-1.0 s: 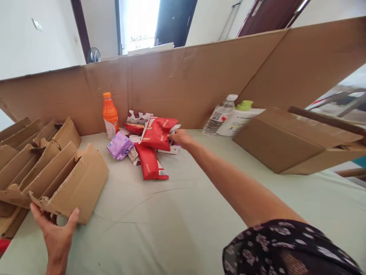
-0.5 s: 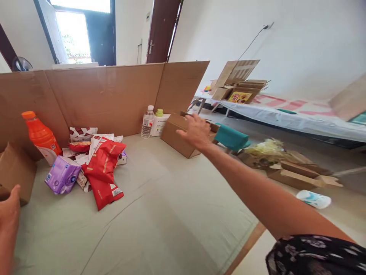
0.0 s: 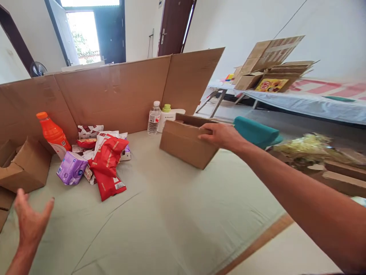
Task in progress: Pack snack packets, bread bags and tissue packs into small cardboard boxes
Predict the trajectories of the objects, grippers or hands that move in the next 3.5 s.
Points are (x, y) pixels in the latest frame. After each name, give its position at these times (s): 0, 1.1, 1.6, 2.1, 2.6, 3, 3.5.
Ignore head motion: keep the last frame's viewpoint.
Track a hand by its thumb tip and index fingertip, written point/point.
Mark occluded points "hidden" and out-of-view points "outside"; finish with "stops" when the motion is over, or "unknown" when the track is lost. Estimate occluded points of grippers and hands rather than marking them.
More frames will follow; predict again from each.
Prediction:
long cardboard box: (189, 141) outside outside outside (107, 241) (104, 227) (104, 211)
red and clear rice cracker bag: hidden outside (130, 176) (87, 153) stops
left hand: (55, 196)/(22, 186) outside/(93, 266) outside outside outside/(36, 265) outside/(39, 261) (72, 257)/(67, 224)
right hand: (200, 136)/(200, 135) outside (137, 167)/(149, 169) unknown

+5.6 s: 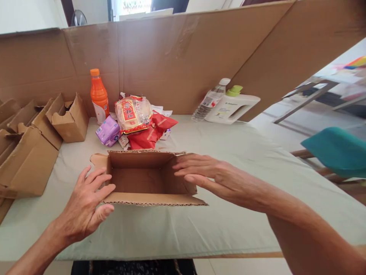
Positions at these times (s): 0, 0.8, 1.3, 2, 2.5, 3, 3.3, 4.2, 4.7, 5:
long cardboard box: (148, 180) (148, 172) (150, 175) (169, 227) (169, 227) (169, 227) (156, 197) (150, 177) (150, 173) (153, 172)
red and clear rice cracker bag: (133, 114) (133, 114) (138, 114) (162, 112) (185, 90) (216, 93) (152, 149) (135, 179) (153, 167) (153, 167)
left hand: (115, 205)/(117, 190) (124, 183)/(129, 157) (129, 188)/(127, 159) (124, 149)/(101, 117) (163, 165)/(98, 75) (132, 202)/(121, 153) (123, 196)/(126, 194) (115, 197)/(108, 180) (121, 187)/(118, 170) (122, 183)/(117, 166)
right hand: (191, 176)/(178, 176) (171, 169)/(162, 149) unknown

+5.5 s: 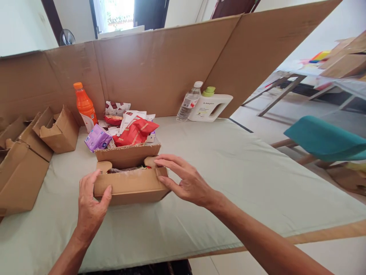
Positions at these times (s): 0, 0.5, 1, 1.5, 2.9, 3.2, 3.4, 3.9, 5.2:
long cardboard box: (132, 177) (131, 181) (129, 181) (241, 158) (251, 122) stops
red snack packet: (136, 132) (136, 132) (136, 132) (136, 132) (136, 133) (150, 145) (159, 154) (163, 154) (165, 161)
small cardboard box with torn flaps: (57, 131) (57, 131) (57, 131) (57, 131) (57, 131) (57, 131) (60, 132) (58, 149) (126, 212)
left hand: (106, 184)/(101, 169) (106, 185)/(111, 173) (104, 186)/(112, 176) (185, 172)/(182, 152) unknown
right hand: (161, 172)/(152, 155) (156, 199)/(144, 171) (154, 199)/(140, 170) (266, 167)/(265, 146) (135, 137)/(140, 141) (154, 148)/(158, 150) (166, 151)/(165, 154) (165, 155)/(164, 153) (161, 162)/(169, 163)

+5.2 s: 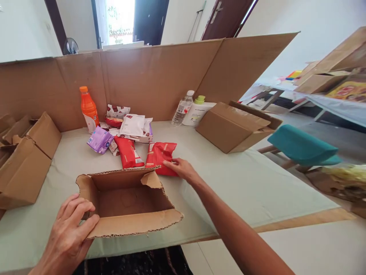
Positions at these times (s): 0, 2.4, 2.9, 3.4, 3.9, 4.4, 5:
red snack packet: (162, 158) (133, 207) (136, 205) stops
small cardboard box with torn flaps: (127, 202) (135, 201) (135, 199) (135, 198) (136, 218) (136, 218) (137, 204)
bunch of white pouches: (133, 125) (133, 125) (130, 125) (133, 128) (145, 133) (109, 148) (142, 184)
left hand: (88, 218)/(100, 220) (108, 228)/(107, 223) unknown
right hand: (159, 159)/(165, 161) (142, 195)/(132, 193) (137, 137)/(130, 131) (140, 128)/(138, 131) (151, 89)/(151, 100) (130, 162)/(126, 156) (161, 184)/(147, 188)

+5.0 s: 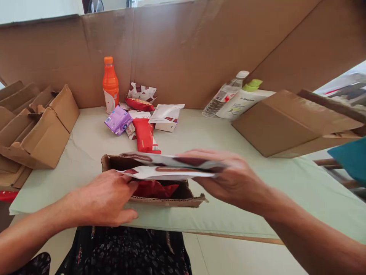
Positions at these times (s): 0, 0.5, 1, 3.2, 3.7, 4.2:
small cardboard box with torn flaps: (152, 186) (151, 176) (153, 175) outside (324, 155) (324, 155)
bunch of white pouches: (169, 166) (137, 176) (144, 169) hidden hidden hidden
open cardboard box: (34, 140) (34, 140) (34, 140) (34, 140) (34, 140) (26, 144)
left hand: (133, 210)/(133, 199) (126, 197)/(129, 202) (107, 192)/(120, 175) (261, 202)/(277, 178) (130, 178)/(135, 167) (35, 144)/(37, 144)
right hand: (186, 170)/(169, 172) (155, 181)/(147, 185) (217, 176)/(204, 162) outside unknown

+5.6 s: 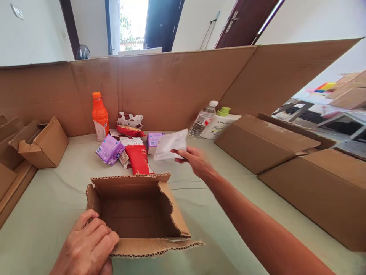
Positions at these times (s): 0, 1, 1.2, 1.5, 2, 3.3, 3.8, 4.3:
open cardboard box: (137, 214) (145, 215) (145, 215) (145, 215) (144, 241) (143, 216) (141, 211) (138, 216)
single white pouch: (170, 145) (198, 188) stops
purple Vinda tissue pack: (154, 142) (180, 132) (177, 144) (157, 236) (174, 203) (117, 217) stops
small purple tissue pack: (110, 150) (110, 150) (110, 150) (110, 150) (110, 150) (108, 153) (116, 163) (134, 186)
left hand: (98, 245)/(119, 245) (118, 262)/(126, 236) (121, 248)/(103, 192) outside/(97, 180) (120, 258)/(100, 191) (98, 256)/(109, 257) (95, 246)/(108, 251) (94, 238)/(105, 243)
right hand: (176, 150)/(173, 152) (177, 127)/(171, 132) unknown

